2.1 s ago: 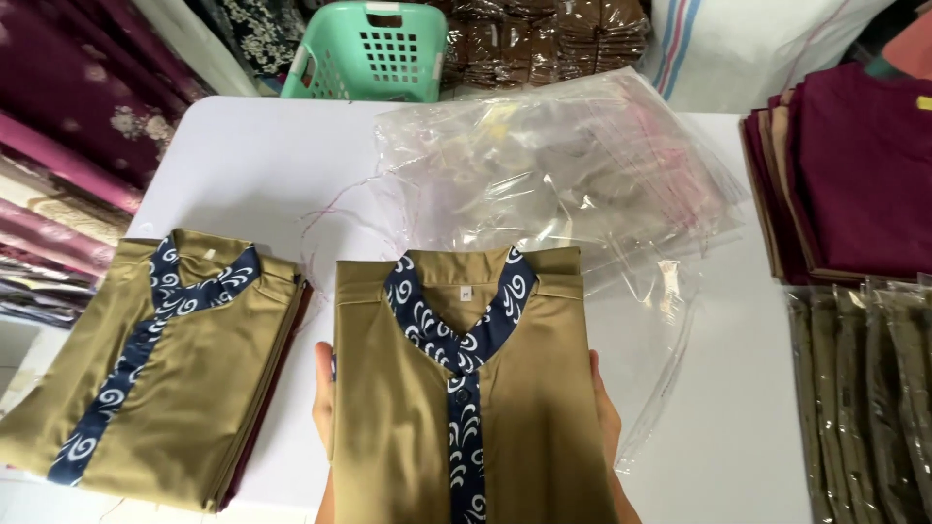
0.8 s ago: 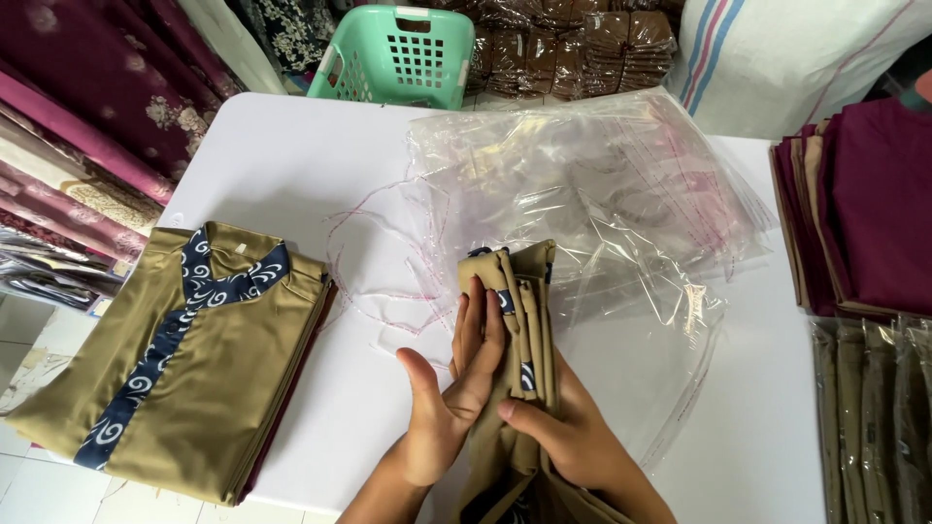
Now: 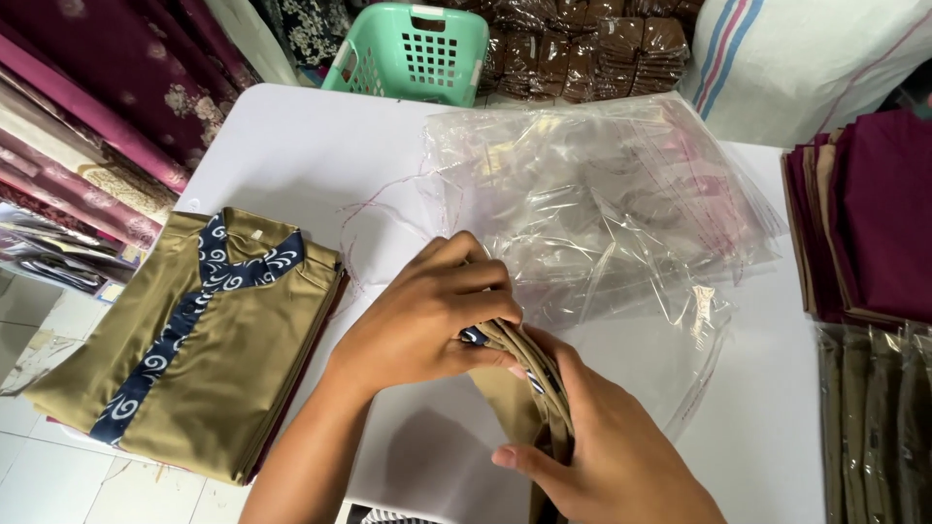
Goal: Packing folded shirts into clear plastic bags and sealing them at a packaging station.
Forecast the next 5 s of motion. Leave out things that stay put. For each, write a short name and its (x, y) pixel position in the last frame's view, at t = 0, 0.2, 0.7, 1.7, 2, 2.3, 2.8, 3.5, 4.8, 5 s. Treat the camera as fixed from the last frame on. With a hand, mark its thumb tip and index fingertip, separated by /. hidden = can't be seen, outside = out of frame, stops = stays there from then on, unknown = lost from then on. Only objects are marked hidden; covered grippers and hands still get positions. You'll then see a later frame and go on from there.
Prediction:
folded olive shirt with navy trim: (527, 393) (543, 391) (783, 357) (684, 432) (697, 412) (670, 410) (643, 399) (640, 358) (642, 314) (643, 311)
clear plastic bag: (619, 313) (619, 313) (619, 313) (608, 263) (602, 257) (601, 264) (616, 267) (668, 300) (686, 335) (696, 341)
left hand: (523, 386)/(511, 329) (549, 366)/(533, 320) (634, 384)/(637, 373) (566, 299)/(571, 291) (558, 322)/(582, 303) (573, 334)/(595, 315) (626, 397)/(654, 390) (616, 393)/(629, 382) (566, 409)/(576, 379) (560, 415)/(576, 400)
right hand: (500, 435)/(514, 338) (538, 398)/(550, 314) (789, 402)/(826, 347) (781, 500)/(741, 427) (777, 488)/(741, 417) (758, 480)/(706, 405) (673, 438)/(657, 385) (659, 409)/(679, 333) (654, 354)/(680, 303) (656, 333)/(689, 288)

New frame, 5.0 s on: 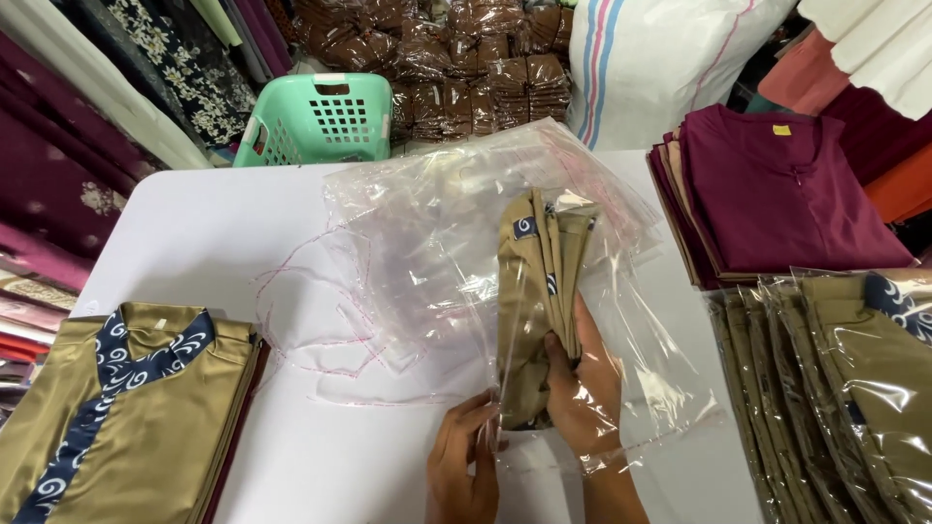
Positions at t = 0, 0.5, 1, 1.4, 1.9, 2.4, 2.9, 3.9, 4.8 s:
folded olive shirt with navy trim: (539, 311) (532, 319) (527, 322) (519, 322) (506, 347) (539, 355) (518, 365) (525, 353) (529, 334)
clear plastic bag: (571, 327) (549, 333) (530, 326) (538, 339) (521, 361) (529, 355) (522, 353) (535, 358) (546, 353)
left hand: (485, 428)/(499, 409) (473, 447)/(478, 411) (456, 386)/(447, 353) (489, 445)/(461, 371) (320, 233)/(378, 238) (393, 210)/(405, 218) (510, 217)/(503, 229) (459, 359)/(472, 321) (498, 457)/(477, 434)
right hand: (549, 329)/(576, 282) (553, 345)/(571, 290) (545, 347)/(571, 302) (531, 350)/(548, 298) (494, 344)/(512, 276) (575, 408)/(568, 344) (552, 407)/(552, 365) (540, 353)/(538, 308) (550, 368)/(556, 316)

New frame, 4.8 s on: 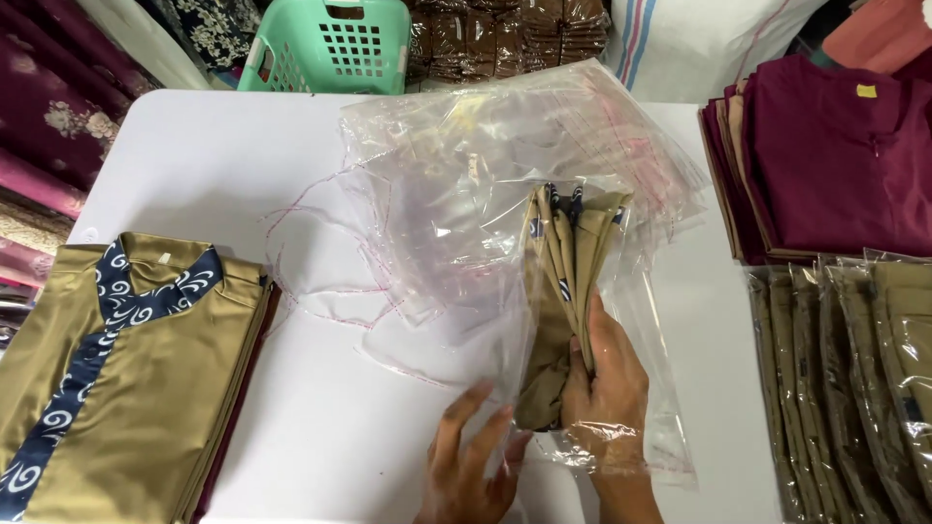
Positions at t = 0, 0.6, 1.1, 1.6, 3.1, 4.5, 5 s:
folded olive shirt with navy trim: (562, 306) (564, 315) (555, 317) (552, 322) (554, 323) (550, 331) (547, 333)
clear plastic bag: (580, 327) (576, 335) (566, 330) (553, 323) (555, 330) (549, 340) (546, 340)
left hand: (518, 430)/(499, 406) (484, 439)/(491, 438) (483, 449)/(492, 444) (480, 439)/(481, 445) (501, 450)/(496, 457) (455, 422)/(446, 380) (446, 412)/(444, 386)
right hand: (581, 343)/(595, 289) (582, 336)/(607, 285) (582, 356)/(632, 298) (558, 369)/(582, 311) (523, 429)/(526, 362) (646, 409)/(649, 371) (655, 426)/(644, 380)

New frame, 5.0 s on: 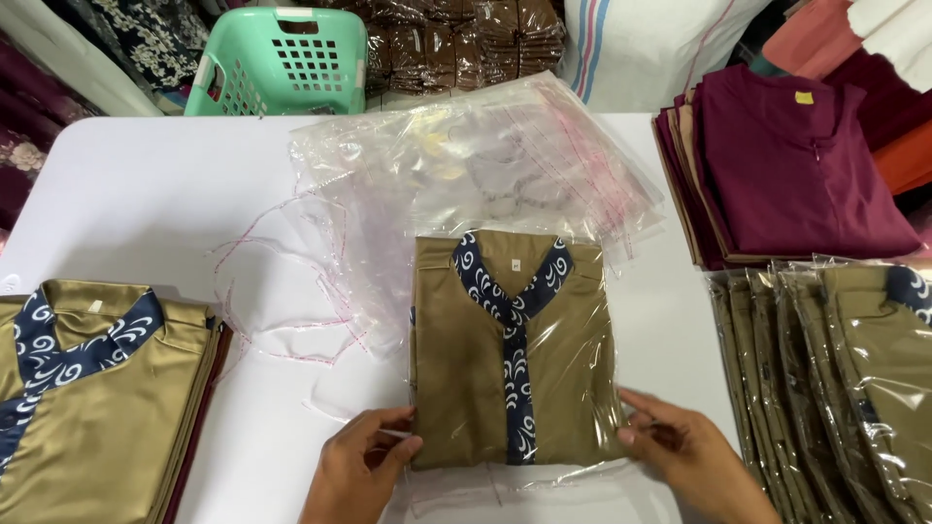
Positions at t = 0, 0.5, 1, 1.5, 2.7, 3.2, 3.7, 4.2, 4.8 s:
folded olive shirt with navy trim: (514, 349) (516, 378) (518, 430) (514, 408) (517, 387) (517, 385) (518, 386) (513, 422) (526, 433)
clear plastic bag: (514, 357) (516, 378) (518, 430) (514, 413) (516, 398) (517, 397) (517, 402) (513, 440) (525, 453)
left hand: (414, 442)/(412, 413) (409, 419)/(409, 414) (406, 456)/(401, 464) (406, 441)/(405, 428) (408, 443)/(408, 411) (407, 440)/(401, 404) (410, 443)/(401, 414) (396, 465)/(395, 435) (417, 451)/(405, 411)
right hand: (627, 437)/(614, 390) (620, 433)/(618, 440) (630, 489)/(632, 501) (627, 486)/(620, 453) (621, 455)/(622, 413) (626, 465)/(625, 413) (628, 461)/(637, 417) (637, 502)/(625, 452) (639, 491)/(636, 450)

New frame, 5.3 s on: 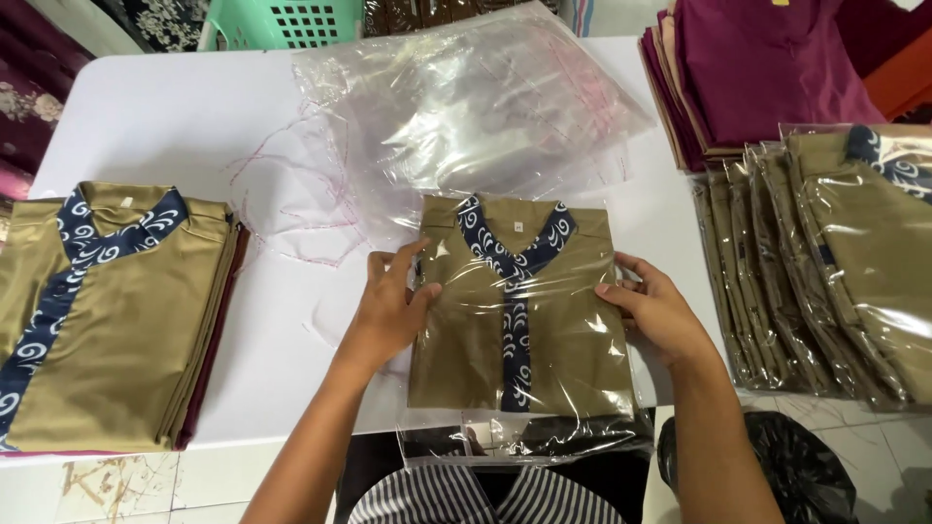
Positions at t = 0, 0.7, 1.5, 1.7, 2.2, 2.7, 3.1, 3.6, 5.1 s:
folded olive shirt with navy trim: (517, 306) (518, 302) (528, 311) (523, 258) (461, 261) (452, 271) (458, 274) (467, 275) (487, 274)
clear plastic bag: (517, 323) (520, 319) (529, 331) (512, 274) (453, 277) (445, 289) (451, 289) (459, 291) (480, 264)
left hand: (430, 291)/(417, 246) (475, 327)/(486, 308) (573, 278)/(567, 272) (520, 236)/(513, 194) (354, 240)/(365, 222) (450, 252)/(436, 207) (452, 269)/(436, 220) (352, 287)/(340, 274) (380, 254)/(335, 232)
right hand: (597, 290)/(619, 260) (627, 302)/(591, 296) (583, 217)/(602, 151) (594, 182)/(570, 152) (494, 168)/(510, 133) (477, 214)/(469, 180) (485, 232)/(474, 194) (540, 224)/(551, 178) (496, 160)/(509, 148)

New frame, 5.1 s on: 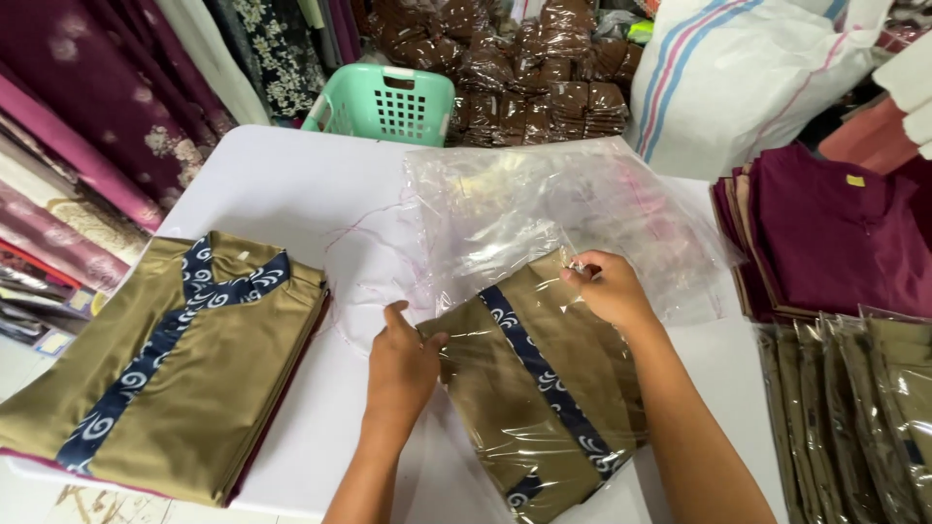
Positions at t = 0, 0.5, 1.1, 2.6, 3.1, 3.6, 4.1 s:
folded olive shirt with navy trim: (539, 381) (537, 400) (541, 398) (534, 401) (536, 397) stops
left hand: (443, 343)/(407, 313) (475, 269)/(475, 273) (476, 259)/(475, 252) (628, 273)/(616, 274) (632, 271)/(617, 263) (610, 249)/(606, 248) (583, 253)/(589, 258)
right hand: (563, 274)/(575, 264) (623, 283)/(619, 285) (627, 274)/(617, 274) stops

